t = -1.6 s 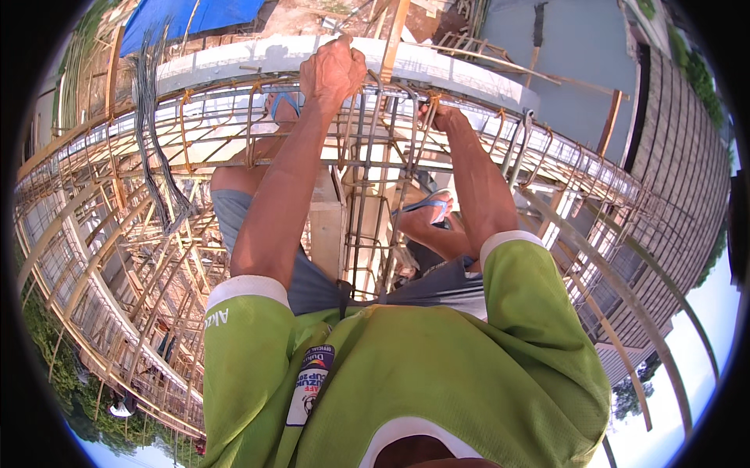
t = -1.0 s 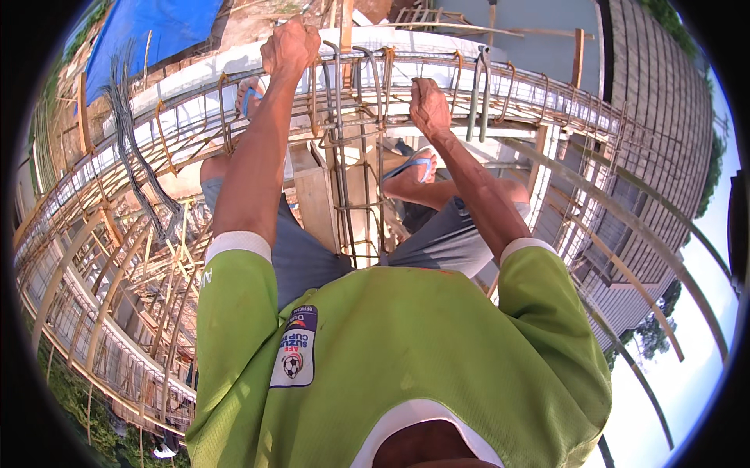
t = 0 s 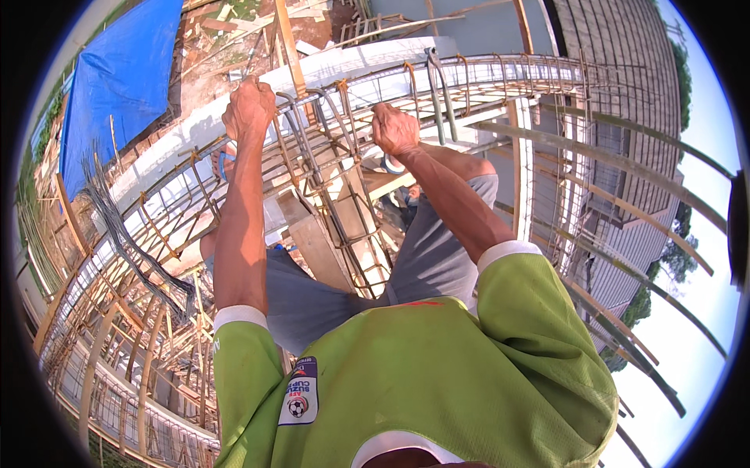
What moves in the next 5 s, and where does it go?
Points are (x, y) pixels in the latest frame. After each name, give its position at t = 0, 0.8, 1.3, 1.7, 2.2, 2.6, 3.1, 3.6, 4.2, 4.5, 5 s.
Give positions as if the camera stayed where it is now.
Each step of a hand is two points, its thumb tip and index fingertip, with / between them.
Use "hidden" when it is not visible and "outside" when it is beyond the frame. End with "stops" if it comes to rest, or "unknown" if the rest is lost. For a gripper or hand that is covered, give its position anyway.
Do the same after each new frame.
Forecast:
green-handled pincer pliers: (441, 94) (441, 94) (441, 94) (446, 90) (403, 74) (370, 64) (369, 75) (370, 72) (361, 65) (363, 62) (352, 60)
left hand: (263, 85)/(257, 86) (262, 84)/(256, 84) (261, 90)/(251, 86) (258, 64)/(254, 58) (345, 46)/(348, 34) (349, 87)/(351, 79) (343, 99)/(346, 91) (359, 89)/(356, 86) (365, 78)/(359, 79) (366, 69)/(360, 73) (370, 63)/(365, 70)
right hand: (375, 119)/(378, 115) (376, 120)/(377, 117) (441, 113)/(457, 87) (446, 116)/(455, 97) (403, 36)/(392, 29) (387, 66)/(380, 61) (385, 78)/(377, 72) (386, 65)/(368, 76) (380, 55)/(369, 47) (376, 61)/(367, 59) (367, 38)/(356, 31)

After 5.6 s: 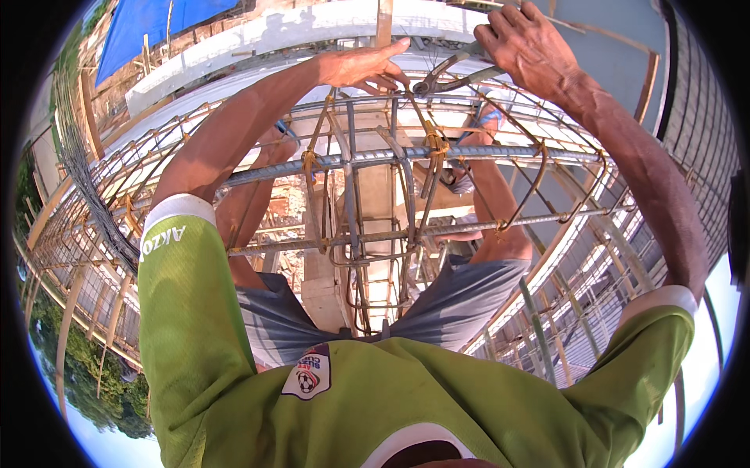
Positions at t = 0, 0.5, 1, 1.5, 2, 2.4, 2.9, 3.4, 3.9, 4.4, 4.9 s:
green-handled pincer pliers: (471, 68) (469, 62) (471, 62) (486, 97) (481, 101) (472, 90) (467, 81) (464, 75) (463, 74) (476, 95) (478, 96)
left hand: (406, 46)/(405, 81) (388, 83)/(398, 90) (375, 95)/(387, 101) (366, 93)/(395, 98) (375, 92)/(396, 97) (387, 91)/(386, 102) (380, 91)/(385, 99) (380, 89)/(387, 102) (376, 93)/(385, 100) (379, 91)/(383, 101) (390, 87)/(394, 93)
right hand: (501, 51)/(502, 37) (504, 40)/(493, 26) (500, 44)/(492, 27) (507, 105)/(535, 121) (527, 130)/(491, 84) (506, 81)/(468, 60) (495, 73)/(463, 46) (482, 73)/(464, 54) (489, 71)/(476, 56) (485, 110)/(489, 116) (493, 121)/(497, 111)

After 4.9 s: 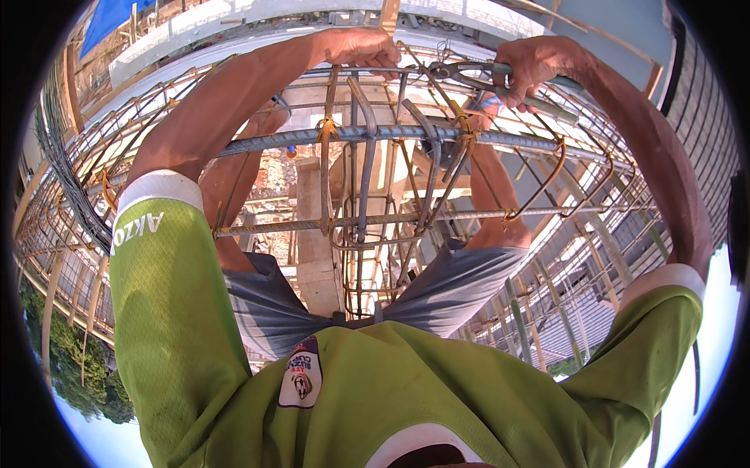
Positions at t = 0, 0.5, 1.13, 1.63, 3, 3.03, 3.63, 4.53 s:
green-handled pincer pliers: (495, 81) (494, 79) (485, 79) (487, 81) (493, 82) (492, 83) (486, 67) (500, 84)
left hand: (398, 60)/(400, 67) (422, 61)/(408, 64) (421, 66)/(404, 74) (411, 64)/(406, 69) (409, 56)/(403, 71) (405, 53)/(401, 67) (332, 41)/(333, 46) (289, 66)/(288, 32)
right hand: (508, 108)/(512, 98) (514, 103)/(496, 72) (515, 99)/(492, 73) (512, 107)/(492, 81) (517, 109)/(507, 91) (515, 110)/(504, 89) (520, 75)/(499, 45) (496, 68)/(523, 112)

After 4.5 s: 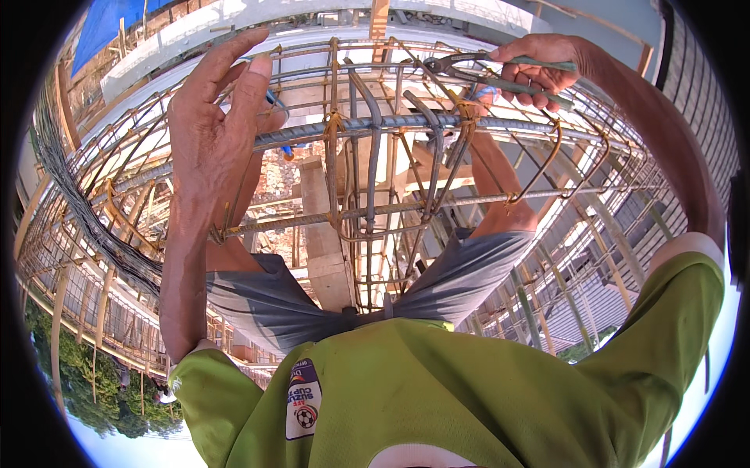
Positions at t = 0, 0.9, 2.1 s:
green-handled pincer pliers: (496, 73) (496, 76) (477, 54)
left hand: (294, 60)/(290, 28) (473, 89)/(470, 75) (506, 74)/(491, 74)
right hand: (491, 58)/(519, 99) (506, 59)/(523, 63) (522, 49)/(508, 21)

